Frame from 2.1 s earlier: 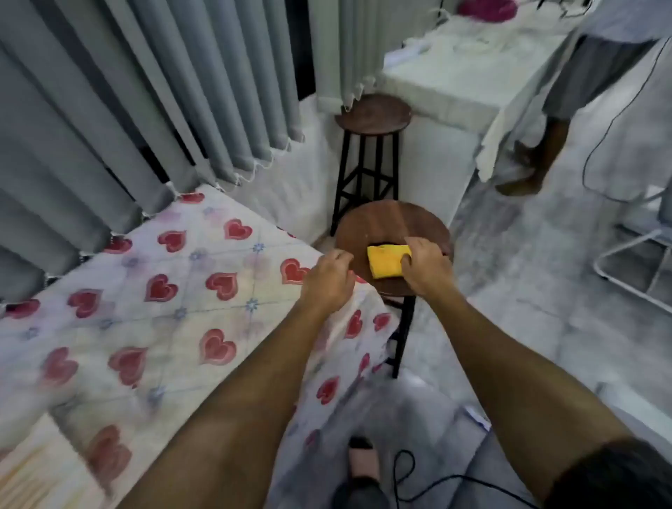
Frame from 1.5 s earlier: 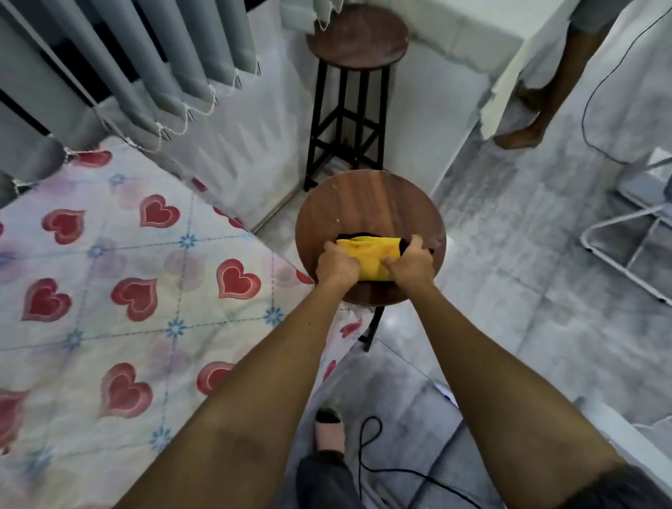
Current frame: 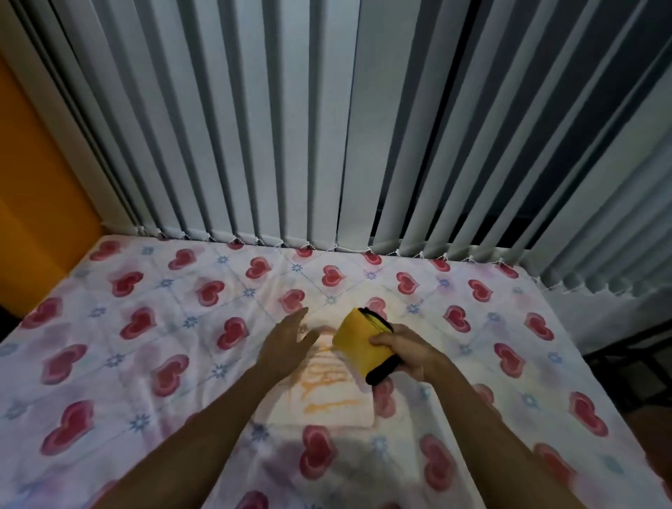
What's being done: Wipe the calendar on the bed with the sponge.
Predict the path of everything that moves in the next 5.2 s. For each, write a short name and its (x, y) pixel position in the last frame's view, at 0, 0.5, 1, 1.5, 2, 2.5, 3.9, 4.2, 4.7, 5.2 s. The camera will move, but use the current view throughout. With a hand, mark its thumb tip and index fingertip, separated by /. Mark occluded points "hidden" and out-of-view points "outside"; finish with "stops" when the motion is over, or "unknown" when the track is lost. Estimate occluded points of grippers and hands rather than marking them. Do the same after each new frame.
yellow sponge cloth with black trim: (365, 344) (333, 350) (336, 364) (350, 350) (325, 351) (294, 349) (332, 345) (300, 367) (312, 390) (321, 416)
left hand: (318, 326)/(305, 308) (296, 417)/(267, 361) (296, 422)/(268, 360) (297, 418)/(268, 364) (298, 417)/(268, 369) (287, 412)/(256, 381) (289, 424)/(263, 365) stops
right hand: (368, 339)/(365, 332) (323, 370)/(337, 334) (341, 381)/(341, 348) (348, 366)/(359, 337) (327, 367)/(328, 337) (302, 362)/(295, 333) (342, 360)/(333, 330) (311, 388)/(297, 354) (325, 406)/(303, 374) (334, 426)/(312, 401)

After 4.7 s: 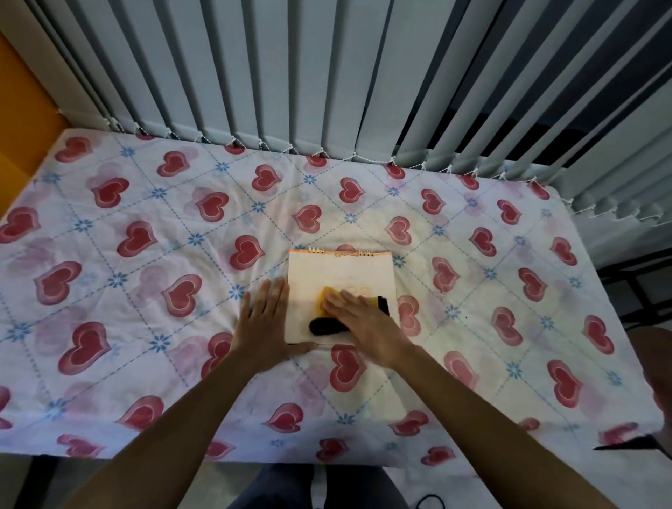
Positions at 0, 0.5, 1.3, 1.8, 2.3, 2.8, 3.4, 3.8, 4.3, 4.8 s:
yellow sponge cloth with black trim: (336, 312) (347, 337) (379, 281) (342, 325) (341, 304) (315, 285) (305, 326) (291, 332) (295, 328) (329, 332)
left hand: (318, 344)/(282, 289) (319, 341)/(283, 289) (318, 339)/(281, 292) (317, 340)/(282, 290) (294, 324)/(288, 280) (289, 278)/(297, 255) (291, 280)/(290, 251) stops
right hand: (349, 327)/(327, 297) (360, 346)/(337, 323) (398, 296)/(381, 265) (355, 332)/(327, 309) (355, 322)/(334, 299) (325, 303)/(308, 277) (321, 348)/(295, 328) (310, 351)/(280, 333) (309, 345)/(284, 327) (342, 353)/(316, 333)

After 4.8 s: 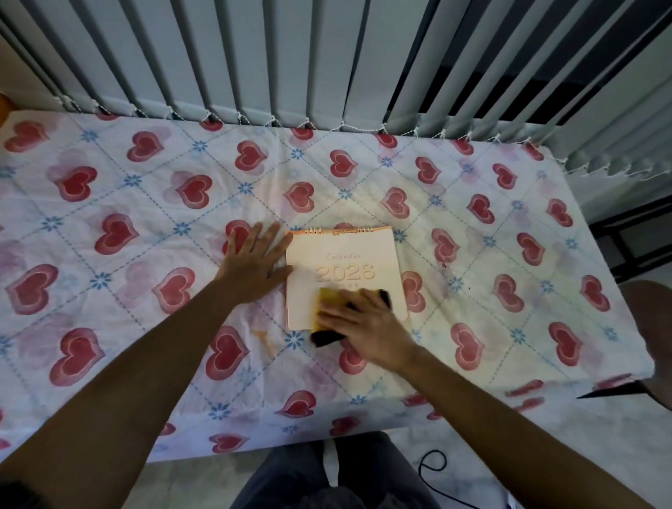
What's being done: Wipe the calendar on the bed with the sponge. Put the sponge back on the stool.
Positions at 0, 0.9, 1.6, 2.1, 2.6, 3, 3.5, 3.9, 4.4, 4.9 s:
yellow sponge cloth with black trim: (334, 315) (327, 287) (297, 244) (375, 241) (382, 269) (471, 278) (655, 332) (657, 358) (650, 343) (650, 343)
left hand: (294, 265)/(287, 235) (302, 315)/(272, 281) (302, 317)/(270, 281) (304, 305)/(265, 269) (377, 254)/(376, 264) (482, 255)/(489, 268) (671, 331)/outside (662, 341)/outside (619, 273)/(619, 244) (399, 245)/(380, 217)
right hand: (349, 335)/(321, 318) (341, 297)/(315, 286) (312, 256)/(281, 239) (386, 251)/(371, 237) (403, 286)/(395, 257) (518, 280)/(485, 278) outside outside (669, 297)/outside (459, 233)/(457, 206)

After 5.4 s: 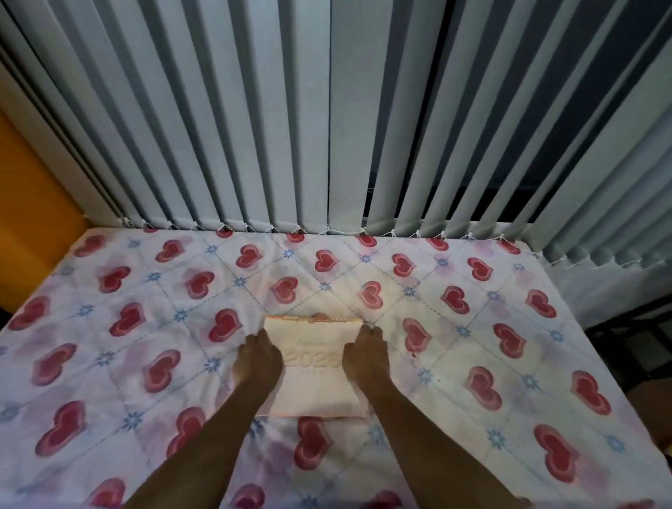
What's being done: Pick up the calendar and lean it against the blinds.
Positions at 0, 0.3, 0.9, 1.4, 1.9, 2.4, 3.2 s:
spiral-bound desk calendar: (313, 365) (316, 364) (314, 354) (320, 289) (326, 292) (326, 293) (329, 234)
left hand: (269, 345)/(261, 337) (268, 330)/(264, 339) (269, 314)/(252, 323) (262, 246)/(267, 253) (264, 256)/(281, 267) (267, 251)/(282, 264) (285, 202)/(297, 215)
right hand: (350, 341)/(361, 330) (359, 334)/(361, 340) (360, 312)/(364, 324) (375, 239)/(377, 250) (381, 267)/(380, 271) (377, 266)/(375, 262) (363, 208)/(359, 206)

